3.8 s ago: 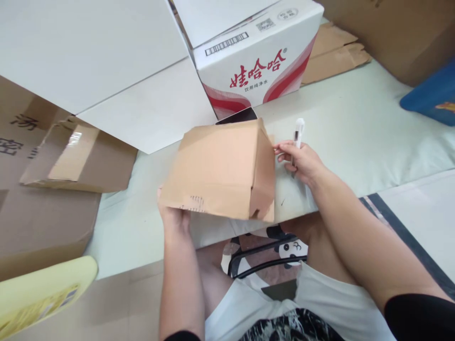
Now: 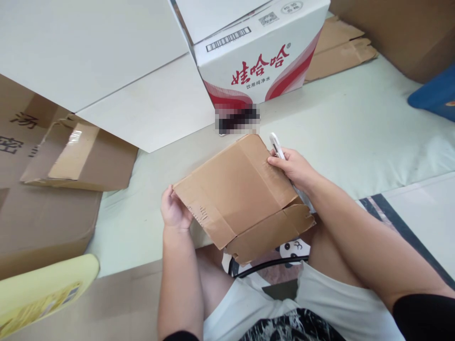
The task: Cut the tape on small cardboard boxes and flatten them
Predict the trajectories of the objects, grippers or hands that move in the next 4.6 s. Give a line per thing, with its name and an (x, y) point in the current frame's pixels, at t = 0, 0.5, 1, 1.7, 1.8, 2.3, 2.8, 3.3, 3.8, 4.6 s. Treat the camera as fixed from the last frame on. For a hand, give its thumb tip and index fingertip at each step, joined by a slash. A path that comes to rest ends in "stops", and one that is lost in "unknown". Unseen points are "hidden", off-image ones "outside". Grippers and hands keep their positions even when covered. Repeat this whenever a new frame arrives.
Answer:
white utility knife: (278, 149) (275, 150) (272, 152) stops
left hand: (172, 183)/(186, 182) (174, 184)/(185, 182) (182, 183)/(187, 183) (187, 183)/(189, 185) stops
right hand: (263, 162)/(271, 160) (264, 163)/(270, 163) stops

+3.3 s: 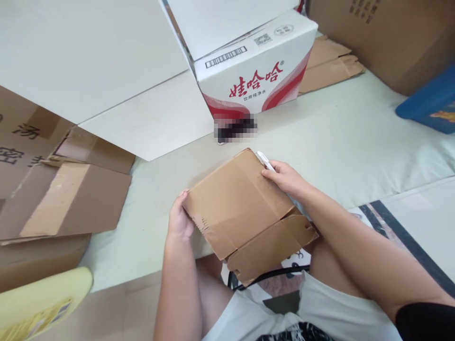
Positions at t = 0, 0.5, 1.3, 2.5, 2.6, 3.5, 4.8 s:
small brown cardboard box: (247, 212) (246, 212) (247, 210) (246, 208) (246, 208) (240, 186) (207, 181)
white utility knife: (266, 162) (266, 162) (268, 161) hidden hidden (282, 153) (278, 154)
left hand: (187, 191)/(189, 193) (187, 191)/(189, 193) (189, 192)/(190, 193) (189, 191)/(191, 194) (189, 191)/(190, 193) (203, 194)/(201, 190) (183, 192)/(181, 191)

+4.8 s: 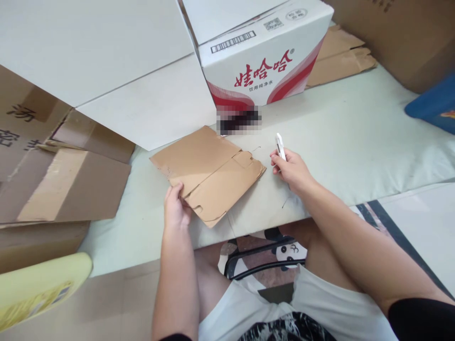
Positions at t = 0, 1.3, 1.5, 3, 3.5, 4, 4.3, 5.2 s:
small brown cardboard box: (208, 173) (202, 161) (203, 159) (199, 155) stops
small brown cardboard box with torn tape patch: (68, 186) (68, 186) (68, 186) (67, 193) outside (226, 192) (222, 200) (228, 205)
white utility knife: (281, 149) (279, 149) (279, 150) (273, 150) (273, 150) (290, 144) (280, 163) (285, 159)
left hand: (183, 183)/(181, 182) (184, 180)/(192, 178) (187, 177)/(195, 178) (51, 193)/(13, 214) outside (182, 238)/(188, 225) (164, 219)/(191, 207) (201, 221)/(199, 210)
right hand: (271, 157)/(272, 158) (270, 158)/(272, 159) (269, 158)/(271, 159) (263, 158)/(265, 162) (263, 157)/(265, 160) (270, 154)/(274, 155) (264, 182)/(261, 171) (264, 170)/(260, 163)

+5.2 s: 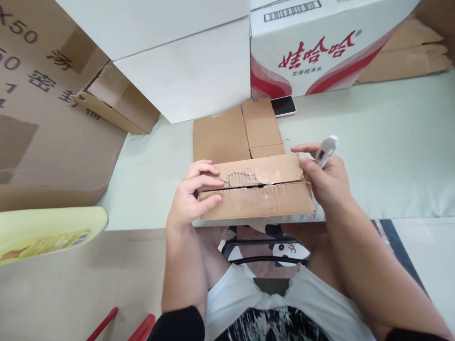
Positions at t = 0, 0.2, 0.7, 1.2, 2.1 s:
small brown cardboard box with torn tape patch: (255, 188) (258, 189) (232, 164) (264, 175) (266, 198)
white utility knife: (326, 152) (313, 152) (293, 162) (293, 195) hidden
left hand: (224, 198)/(222, 187) (231, 226)/(226, 188) (183, 200)/(187, 170) (239, 199)/(233, 218) (245, 190)/(249, 170)
right hand: (297, 160)/(293, 153) (293, 160)/(291, 157) (286, 163)/(281, 168) (288, 200)/(269, 197) unknown

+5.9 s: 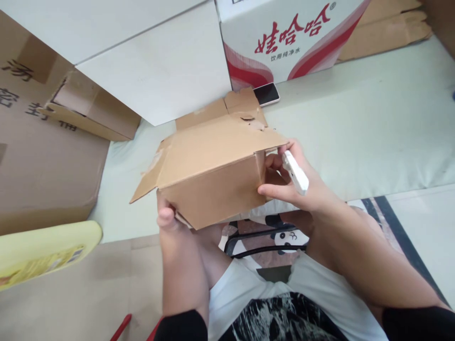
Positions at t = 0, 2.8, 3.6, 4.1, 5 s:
small brown cardboard box with torn tape patch: (212, 169) (284, 213) (236, 167) (227, 123) (280, 163)
white utility knife: (295, 172) hidden (345, 138) (286, 129) (423, 181)
right hand: (253, 187)/(279, 158) (292, 172)/(295, 154) (315, 135)/(312, 138) (270, 130)/(289, 122) (351, 167)/(345, 160)

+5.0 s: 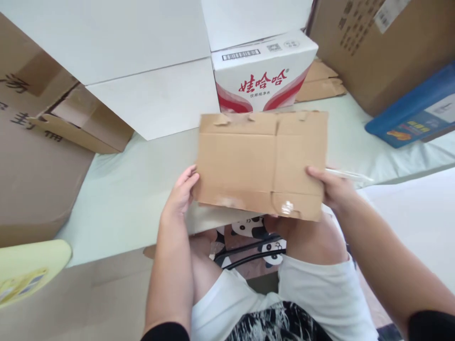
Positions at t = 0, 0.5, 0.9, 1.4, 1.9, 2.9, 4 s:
small brown cardboard box with torn tape patch: (261, 163) (282, 134) (296, 115) (314, 91) stops
narrow open brown cardboard box: (85, 121) (85, 121) (85, 121) (85, 121) (88, 122) (213, 193) (209, 201)
white utility knife: (348, 175) (315, 156) (292, 143) (263, 127) (63, 150) (256, 232) (277, 180)
left hand: (201, 175)/(199, 168) (213, 175)/(211, 175) (216, 174)/(214, 175) (182, 180)/(184, 182) (138, 192)/(140, 196) (153, 168)/(157, 150) (165, 170)/(161, 173)

